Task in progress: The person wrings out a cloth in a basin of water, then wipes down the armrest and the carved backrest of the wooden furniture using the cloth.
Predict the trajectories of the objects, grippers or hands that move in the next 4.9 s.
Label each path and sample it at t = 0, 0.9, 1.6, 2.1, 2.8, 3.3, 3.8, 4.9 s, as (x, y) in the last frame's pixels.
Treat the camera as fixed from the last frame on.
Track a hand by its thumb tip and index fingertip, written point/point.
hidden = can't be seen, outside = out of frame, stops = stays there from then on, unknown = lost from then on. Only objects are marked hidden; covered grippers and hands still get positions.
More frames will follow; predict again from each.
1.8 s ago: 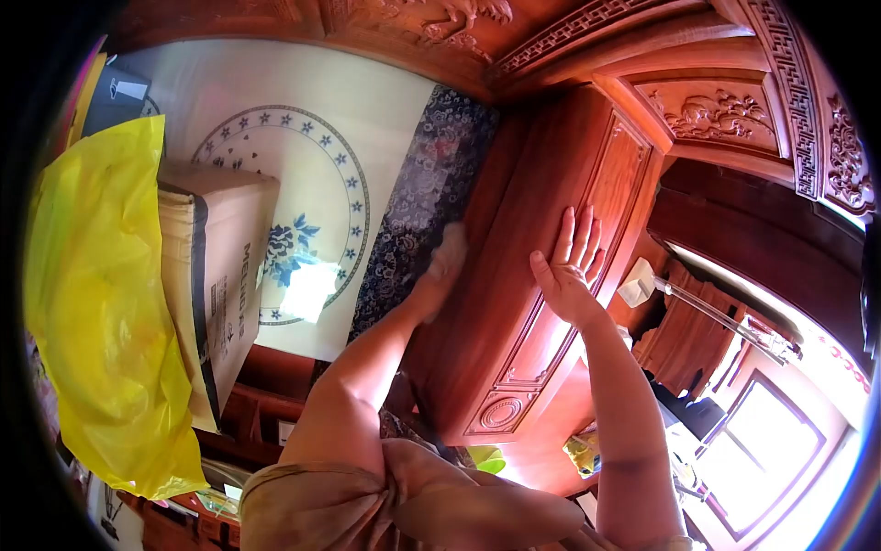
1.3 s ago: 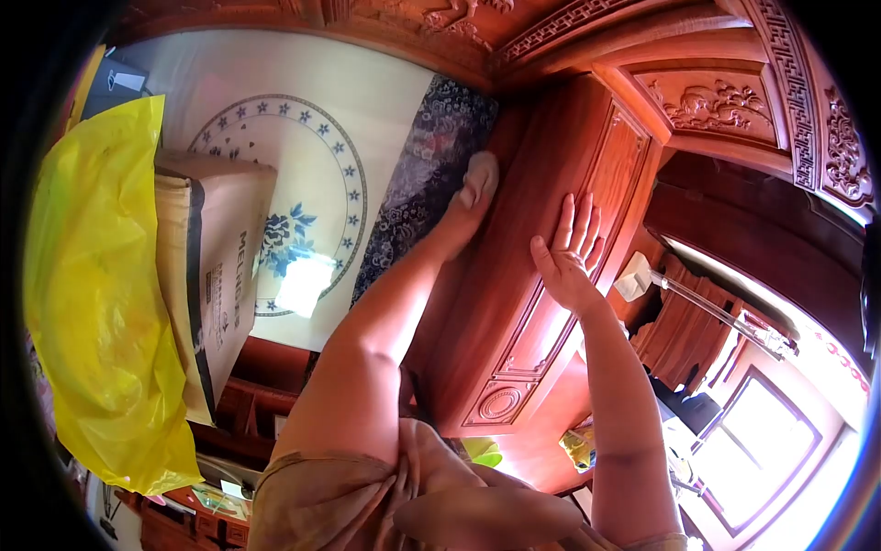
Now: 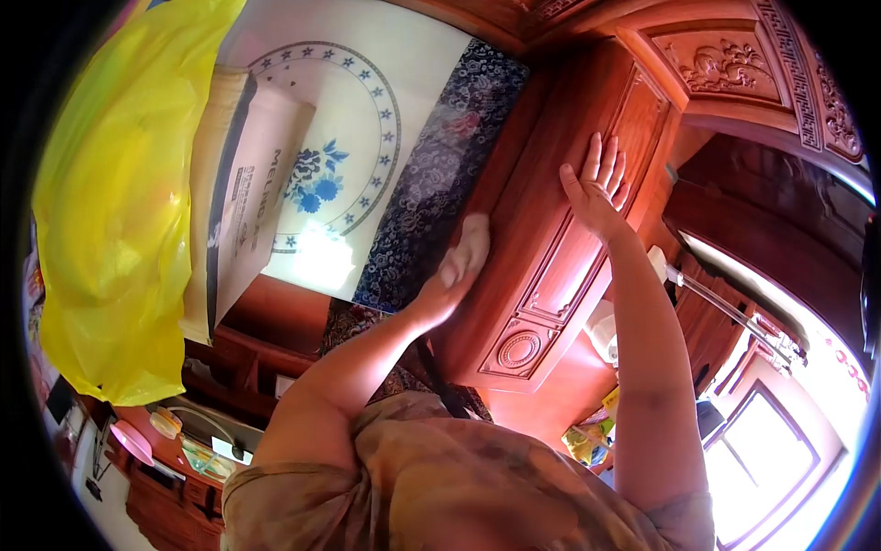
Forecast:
white cleaning cloth: (471, 244) (495, 199) (471, 249) (497, 185) (456, 249) (474, 209) (428, 289) (434, 274)
left hand: (465, 275)/(464, 260) (496, 230)/(484, 204) (470, 284)/(466, 257) (501, 216)/(492, 195) (460, 276)/(451, 252) (476, 232)/(462, 225) (420, 298)/(441, 291) (442, 288)/(427, 271)

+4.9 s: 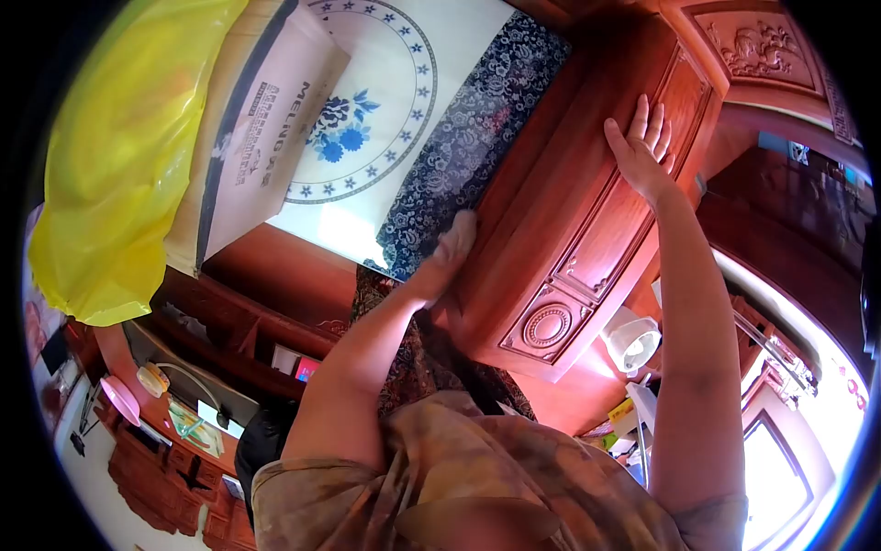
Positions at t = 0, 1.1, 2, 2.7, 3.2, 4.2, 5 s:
white cleaning cloth: (458, 237) (499, 168) (553, 88) (466, 226) (546, 99) (463, 243) (610, 35)
left hand: (465, 251)/(451, 235) (501, 185)/(508, 164) (550, 94)/(539, 96) (471, 236)/(464, 230) (539, 113)/(531, 110) (472, 251)/(463, 245) (614, 48)/(602, 39)

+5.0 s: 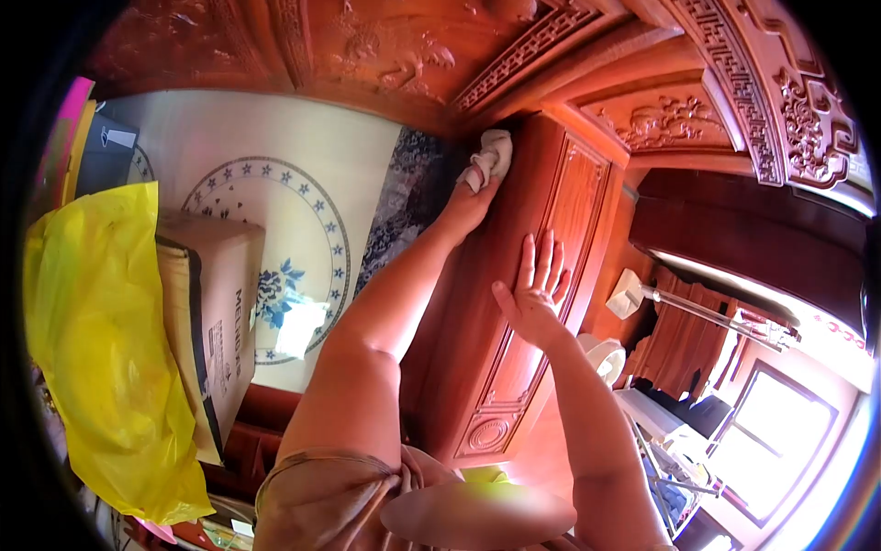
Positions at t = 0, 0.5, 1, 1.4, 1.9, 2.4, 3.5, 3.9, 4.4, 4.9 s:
white cleaning cloth: (491, 156) (512, 139) (485, 144) (472, 199) (414, 392) (454, 258) (397, 430) (406, 457) (338, 496) (332, 510)
left hand: (496, 177)/(485, 158) (515, 163)/(510, 145) (493, 156)/(473, 139) (475, 224)/(466, 210) (421, 414)/(414, 392) (461, 288)/(443, 263) (404, 423)/(408, 432) (403, 449)/(415, 450) (345, 504)/(332, 476) (343, 524)/(326, 495)

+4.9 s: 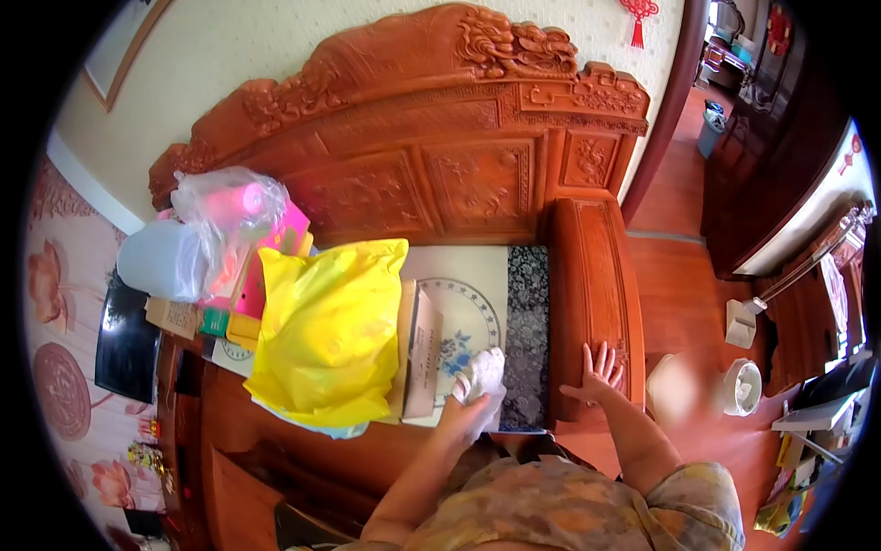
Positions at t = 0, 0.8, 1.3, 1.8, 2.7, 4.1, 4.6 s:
white cleaning cloth: (483, 383) (473, 373) (454, 371) (474, 304) (421, 29) (385, 41) (411, 34)
left hand: (489, 395)/(481, 371) (472, 385)/(472, 365) (453, 376)/(446, 357) (482, 322)/(470, 300) (404, 24)/(399, 23) (371, 17)/(363, 10) (391, 15)/(389, 10)
right hand: (561, 392)/(589, 346) (561, 396)/(588, 345) (564, 395)/(589, 346) (565, 392)/(590, 346) (565, 342)/(618, 319) (568, 333)/(618, 313) (580, 323)/(617, 305)

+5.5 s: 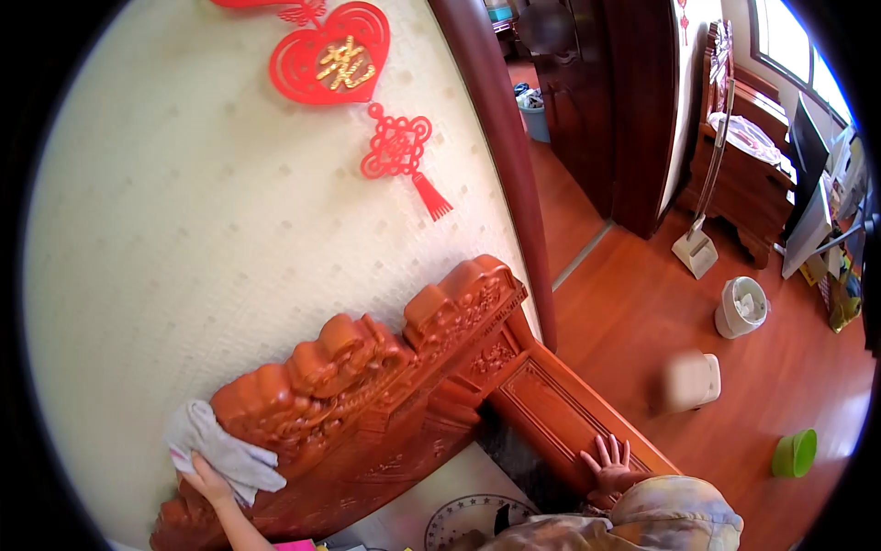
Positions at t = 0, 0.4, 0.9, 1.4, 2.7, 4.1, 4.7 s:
white cleaning cloth: (220, 448) (230, 440) (260, 497) (471, 543) (418, 346) (419, 342) (465, 305)
left hand: (187, 453)/(176, 440) (196, 444)/(189, 430) (257, 514)/(232, 490) (448, 542)/(450, 515) (212, 391)/(220, 397) stops
right hand: (587, 498)/(583, 455) (591, 492)/(583, 455) (554, 480)/(553, 453) (493, 510)/(460, 522) (421, 362)/(427, 348) (418, 359)/(424, 348) (454, 328)/(461, 286)

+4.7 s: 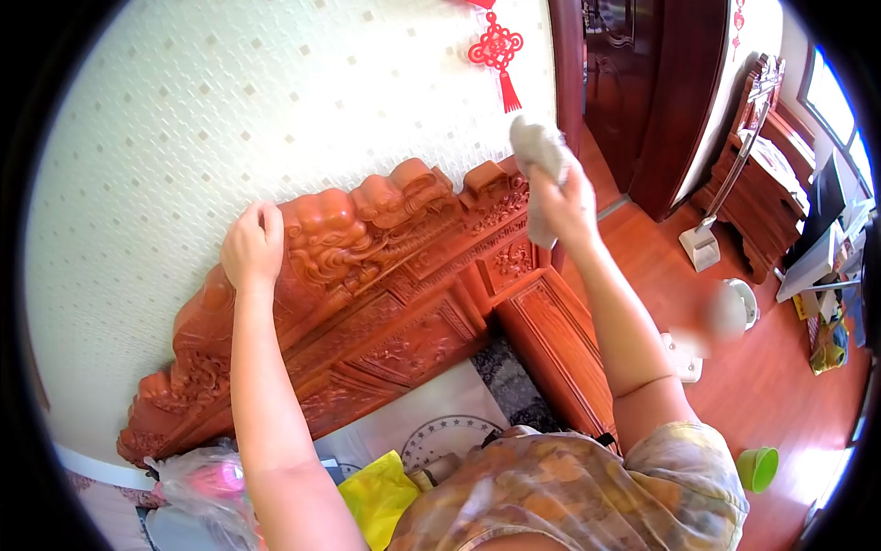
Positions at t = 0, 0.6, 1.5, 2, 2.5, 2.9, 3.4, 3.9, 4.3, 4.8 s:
white cleaning cloth: (537, 158) (491, 169) (500, 168) (502, 171) (510, 178) (574, 199) (538, 176) (522, 173) (524, 166) (555, 188)
right hand: (526, 172)/(535, 146) (479, 195)/(471, 173) (488, 154)/(497, 150) (494, 154)/(499, 149) (508, 168)/(514, 158) (594, 183)/(570, 180) (551, 138)/(542, 155) (491, 183)/(499, 157) (535, 142)/(530, 143) (575, 161)/(562, 172)

